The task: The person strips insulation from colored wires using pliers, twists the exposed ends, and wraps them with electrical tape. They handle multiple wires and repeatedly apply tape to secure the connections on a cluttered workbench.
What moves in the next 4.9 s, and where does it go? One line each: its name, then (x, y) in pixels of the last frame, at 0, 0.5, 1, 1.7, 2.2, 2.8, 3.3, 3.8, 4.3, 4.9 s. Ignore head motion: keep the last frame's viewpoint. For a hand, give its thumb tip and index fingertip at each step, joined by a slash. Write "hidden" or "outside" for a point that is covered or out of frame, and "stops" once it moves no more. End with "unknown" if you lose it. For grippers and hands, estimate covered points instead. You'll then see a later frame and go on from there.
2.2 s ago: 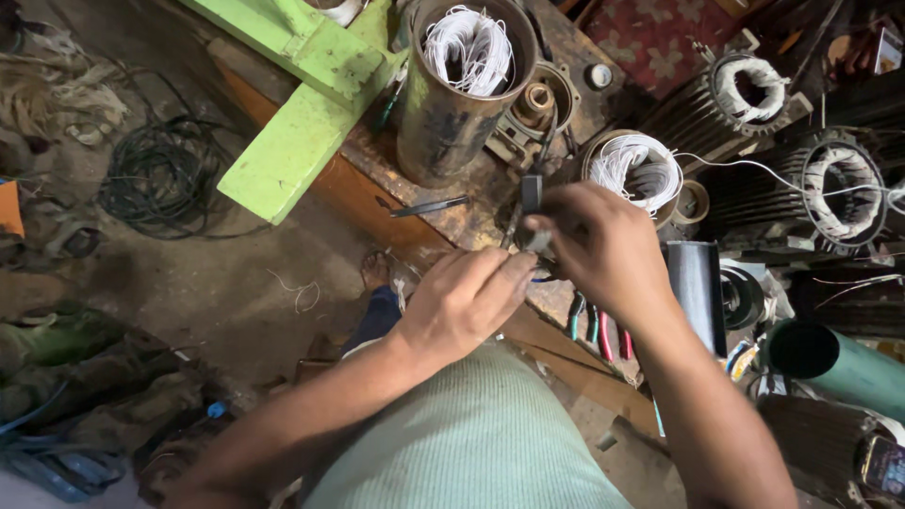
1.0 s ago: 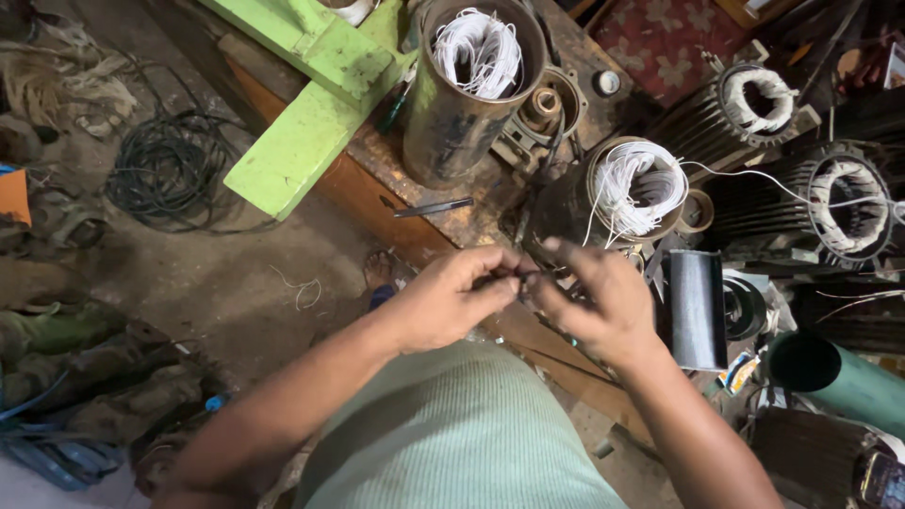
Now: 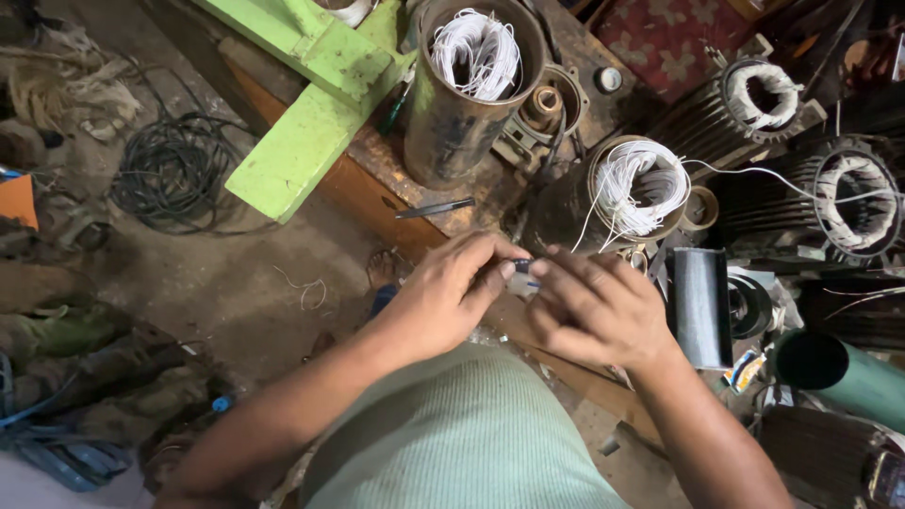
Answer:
grey strip of splicing tape: (525, 284) (547, 334) (538, 279) (528, 209) (541, 224) (557, 243) (546, 250) (542, 288) (534, 245) hidden
black cable with spliced colored wires: (522, 266) (518, 281) (534, 268) (530, 263) (529, 272) (538, 276) (532, 276) (528, 270) (541, 278) (535, 275)
left hand: (508, 276)/(515, 261) (505, 288)/(513, 268) (531, 283)/(528, 267) (528, 290)/(526, 262) (516, 282)/(528, 269) (536, 291)/(534, 270) (520, 294)/(523, 270) (527, 290)/(528, 280) (530, 300)/(533, 270) (517, 284)/(525, 266)
right hand: (539, 288)/(532, 308) (531, 279)/(539, 285) (569, 267)/(570, 244) (532, 230)/(543, 217) (540, 284)/(537, 287) (565, 243)/(568, 219) (567, 249)/(554, 226) (552, 287)/(552, 258) (554, 237)/(541, 220) (540, 284)/(542, 293)

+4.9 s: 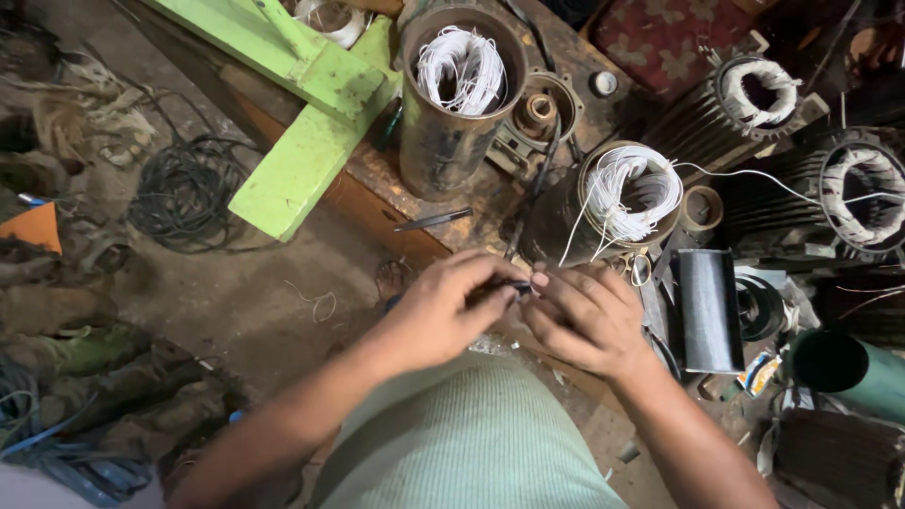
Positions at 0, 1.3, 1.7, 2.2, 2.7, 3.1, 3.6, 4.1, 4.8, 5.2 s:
black cable with spliced colored wires: (520, 286) (523, 288) (518, 275) (525, 271) (520, 271) (519, 254) (526, 267) (524, 252) (525, 265) (530, 257)
left hand: (503, 295)/(512, 277) (515, 296)/(515, 279) (507, 283)/(509, 266) (515, 292)/(513, 261) (509, 279)/(516, 267) (520, 289)/(520, 260) (518, 277)/(531, 270) (518, 293)/(521, 267) (512, 272)/(511, 260) (526, 290)/(532, 266)
right hand: (525, 295)/(526, 304) (596, 193)/(597, 185) (542, 297)/(549, 268) (528, 245)/(526, 236) (525, 287)/(539, 274) (532, 243)/(531, 230) (533, 284)/(541, 266) (540, 247)/(540, 234) (549, 264)/(545, 260) (541, 246)/(543, 232)

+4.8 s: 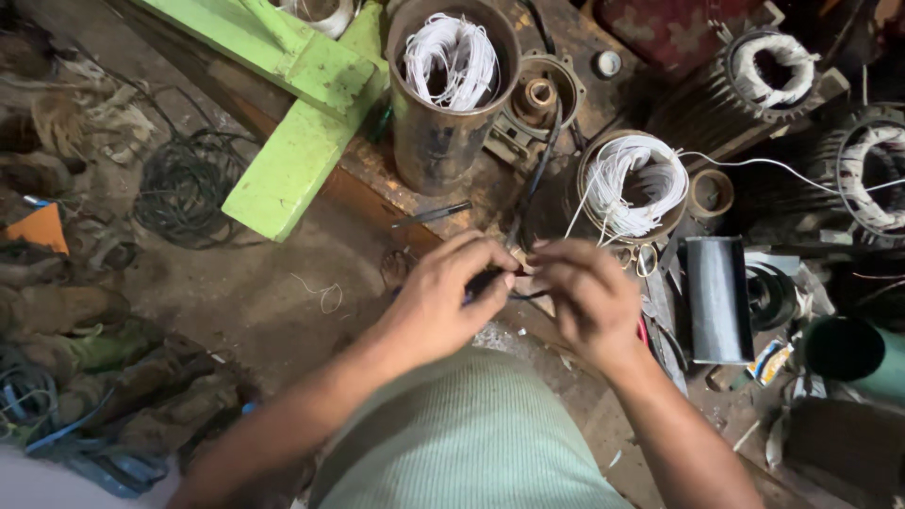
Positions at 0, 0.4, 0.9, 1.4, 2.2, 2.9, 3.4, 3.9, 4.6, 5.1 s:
black electrical tape roll: (613, 295) (613, 295) (613, 295) (613, 295) (613, 295) (613, 295) (613, 295) (612, 292) (529, 341) (570, 315)
black cable with spliced colored wires: (518, 273) (522, 265) (517, 278) (510, 262) (522, 257) (543, 295) (523, 293) (499, 286) (506, 305) (510, 302)
left hand: (504, 281)/(503, 268) (519, 300)/(524, 275) (513, 281)/(523, 275) (512, 283)/(517, 273) (522, 297)/(531, 271) (548, 299)/(533, 285) (530, 272)/(517, 277) (477, 297)/(475, 269) (510, 350)/(505, 330) (491, 322)/(485, 297)
right hand: (542, 271)/(538, 268) (534, 254)/(536, 238) (537, 285)/(531, 276) (524, 304)/(526, 268) (543, 255)/(537, 236) (544, 307)/(546, 310) (584, 481)/(586, 473) (605, 301)/(615, 292) (528, 372)/(537, 359) (595, 350)/(583, 337)

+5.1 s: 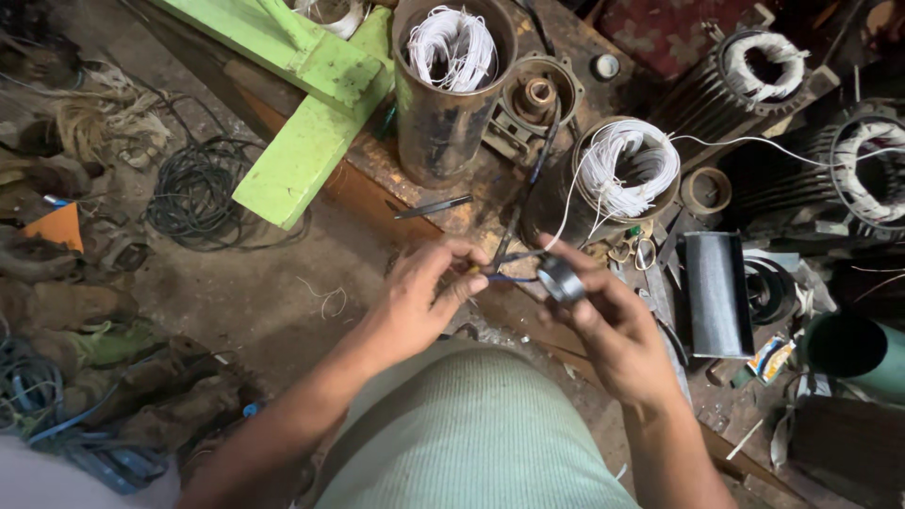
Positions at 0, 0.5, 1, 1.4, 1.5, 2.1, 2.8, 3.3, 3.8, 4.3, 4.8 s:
black electrical tape roll: (560, 279) (545, 259) (498, 246) (486, 282) (479, 281) (506, 283) (503, 234) (483, 209) (508, 269) (473, 210) (508, 221)
black cable with spliced colored wires: (501, 262) (492, 243) (500, 247) (491, 251) (508, 255) (506, 263) (509, 250) (512, 237) (505, 249) (506, 238) (503, 244)
left hand: (482, 280)/(476, 258) (472, 262)/(471, 248) (475, 263)/(477, 226) (468, 264)/(478, 244) (475, 278)/(482, 253) (482, 267)/(475, 258) (488, 252)/(483, 251) (496, 240)/(484, 236) (483, 252)/(475, 239) (488, 239)/(483, 233) (503, 256)/(481, 249)
right hand: (582, 304)/(571, 295) (561, 280)/(553, 274) (511, 277)/(513, 257) (516, 334)/(499, 286) (522, 340)/(496, 280) (529, 293)/(556, 236) (524, 270)/(534, 264) (534, 272)/(550, 264) (533, 287)/(553, 268) (516, 268)/(531, 259) (542, 245)/(557, 232)

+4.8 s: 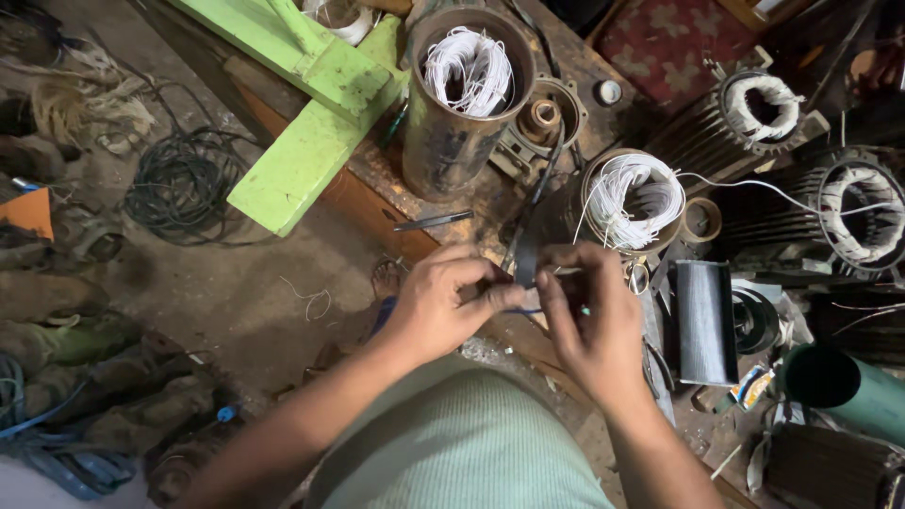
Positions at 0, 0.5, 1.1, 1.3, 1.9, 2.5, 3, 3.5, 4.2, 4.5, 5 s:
black electrical tape roll: (526, 262) (523, 290) (515, 266) (534, 255) (530, 269) (520, 266) (520, 253) (537, 291) (571, 306) (623, 261) (539, 321)
black cable with spliced colored wires: (515, 280) (503, 259) (508, 251) (513, 252) (511, 248) (511, 248) (518, 263) (529, 278) (536, 280) (515, 273) (500, 275)
left hand: (515, 292)/(491, 282) (492, 263)/(484, 254) (498, 255)/(483, 249) (501, 256)/(493, 248) (500, 249)/(491, 239) (500, 250)/(493, 236) (516, 253)/(502, 249) (522, 266)/(516, 256) (534, 280)/(528, 267) (498, 295)/(492, 277) (500, 334)/(498, 305)
right hand: (555, 284)/(572, 273) (543, 287)/(562, 277) (529, 277)/(541, 262) (567, 254)/(574, 242) (551, 260)/(570, 256) (540, 267)/(555, 258) (520, 280)/(524, 267) (523, 300)/(524, 275) (591, 288)/(572, 294) (676, 259)/(636, 259) (534, 350)/(544, 334)

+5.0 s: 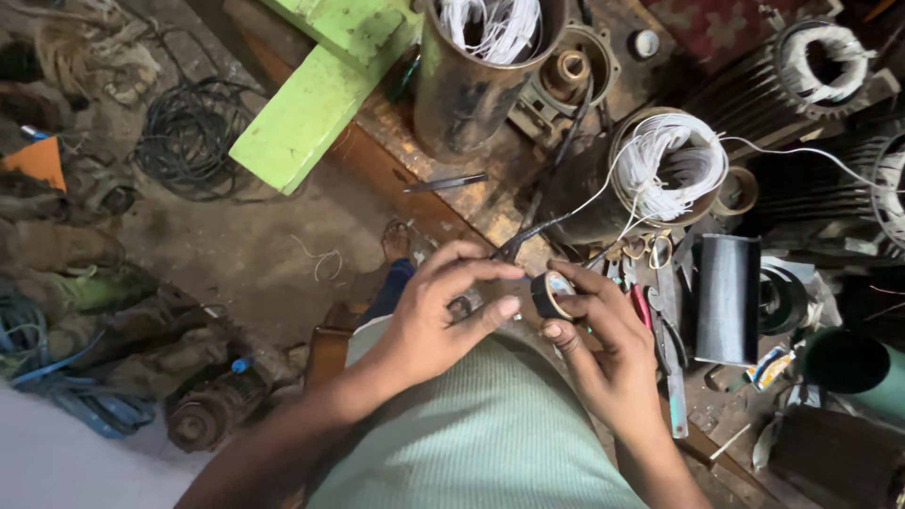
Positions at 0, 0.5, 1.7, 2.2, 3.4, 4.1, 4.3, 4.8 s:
black electrical tape roll: (553, 296) (539, 302) (485, 230) (519, 290) (510, 227) (505, 209) (531, 255) (510, 203)
black cable with spliced colored wires: (513, 245) (511, 245) (510, 249) (513, 262) (529, 247) (533, 235) (522, 236) (530, 223)
left hand: (510, 308)/(510, 277) (513, 293)/(505, 276) (496, 269)/(478, 258) (489, 271)/(489, 252) (514, 240)/(503, 248) (514, 226)/(508, 242) (510, 243)/(499, 235) (518, 222)/(514, 226)
right hand: (546, 326)/(557, 309) (538, 333)/(548, 313) (508, 300)/(531, 262) (532, 298)/(550, 285) (533, 277)/(551, 263) (539, 267)/(560, 262) (546, 269)/(571, 261) (545, 254)/(567, 248)

